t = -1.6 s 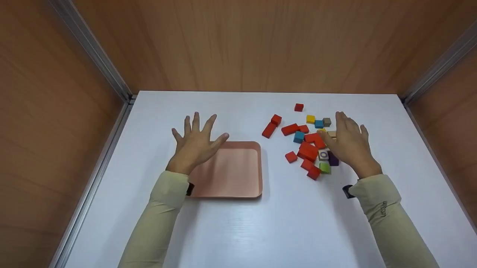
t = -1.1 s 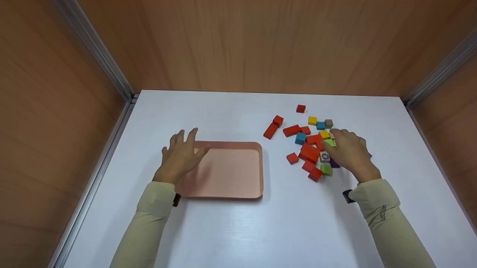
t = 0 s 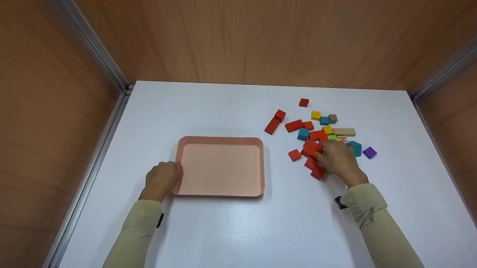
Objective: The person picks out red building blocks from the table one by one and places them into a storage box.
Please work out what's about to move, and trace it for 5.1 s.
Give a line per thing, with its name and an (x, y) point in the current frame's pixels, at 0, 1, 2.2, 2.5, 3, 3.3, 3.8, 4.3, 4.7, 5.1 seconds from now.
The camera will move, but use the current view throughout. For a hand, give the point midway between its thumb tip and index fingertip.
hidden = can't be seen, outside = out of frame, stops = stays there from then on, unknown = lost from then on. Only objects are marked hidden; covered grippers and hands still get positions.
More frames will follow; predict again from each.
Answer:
long red block: (312, 147) (296, 145) (242, 184) stops
red cube: (317, 173) (317, 173) (317, 173) (317, 173) (317, 173) (317, 173) (317, 173) (318, 171) (314, 164) (297, 156)
right hand: (312, 153) (294, 147) (240, 186) (240, 187) (248, 178) (277, 165) (312, 163) (314, 171) (308, 165) (291, 158)

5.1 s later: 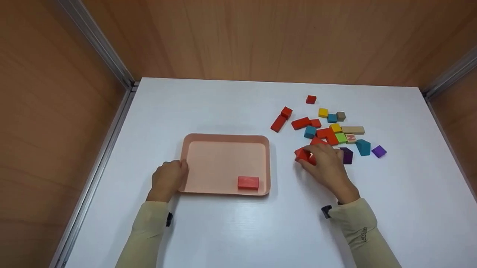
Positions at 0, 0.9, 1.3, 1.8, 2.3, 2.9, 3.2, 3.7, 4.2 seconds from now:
red cube: (303, 155) (260, 166) stops
long red block: (317, 142) (317, 142) (317, 142) (317, 142) (317, 142) (320, 144) (319, 144) (315, 142) (287, 137)
right hand: (297, 157) (254, 167) (253, 169) (265, 157) (307, 145) (318, 146) (318, 146) (313, 145) (284, 138)

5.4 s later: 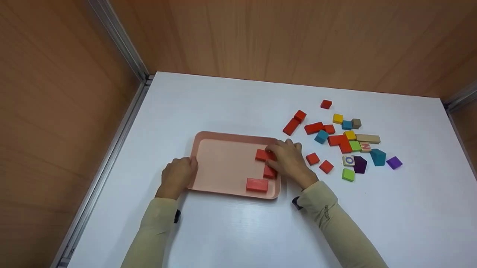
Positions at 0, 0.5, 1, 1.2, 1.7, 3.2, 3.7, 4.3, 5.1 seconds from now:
small red square block: (326, 167) (326, 167) (326, 166) (326, 166) (326, 166) (262, 158) (255, 167) stops
right hand: (262, 156) (263, 156) (290, 152) (305, 155) (322, 166) (256, 160) (248, 170) (253, 162) (325, 142)

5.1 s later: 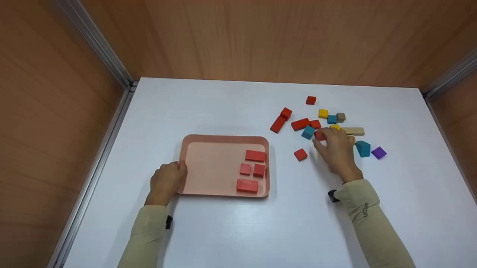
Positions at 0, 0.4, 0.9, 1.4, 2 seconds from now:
long red block: (330, 138) (330, 138) (330, 137) (330, 134) (295, 127)
right hand: (311, 137) (325, 141) (327, 140) (330, 140) (296, 131)

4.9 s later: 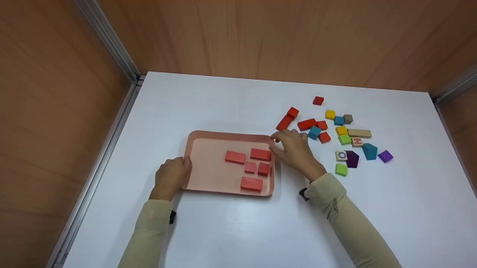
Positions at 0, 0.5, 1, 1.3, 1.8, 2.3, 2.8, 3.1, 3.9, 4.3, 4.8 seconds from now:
small red square block: (305, 155) (305, 155) (306, 155) (304, 151) (275, 136) (245, 136) (239, 144) (238, 146) stops
right hand: (266, 144) (295, 147) (300, 155) (297, 151) (269, 137) (239, 138) (232, 144) (231, 146) (237, 138) (258, 122) (282, 113)

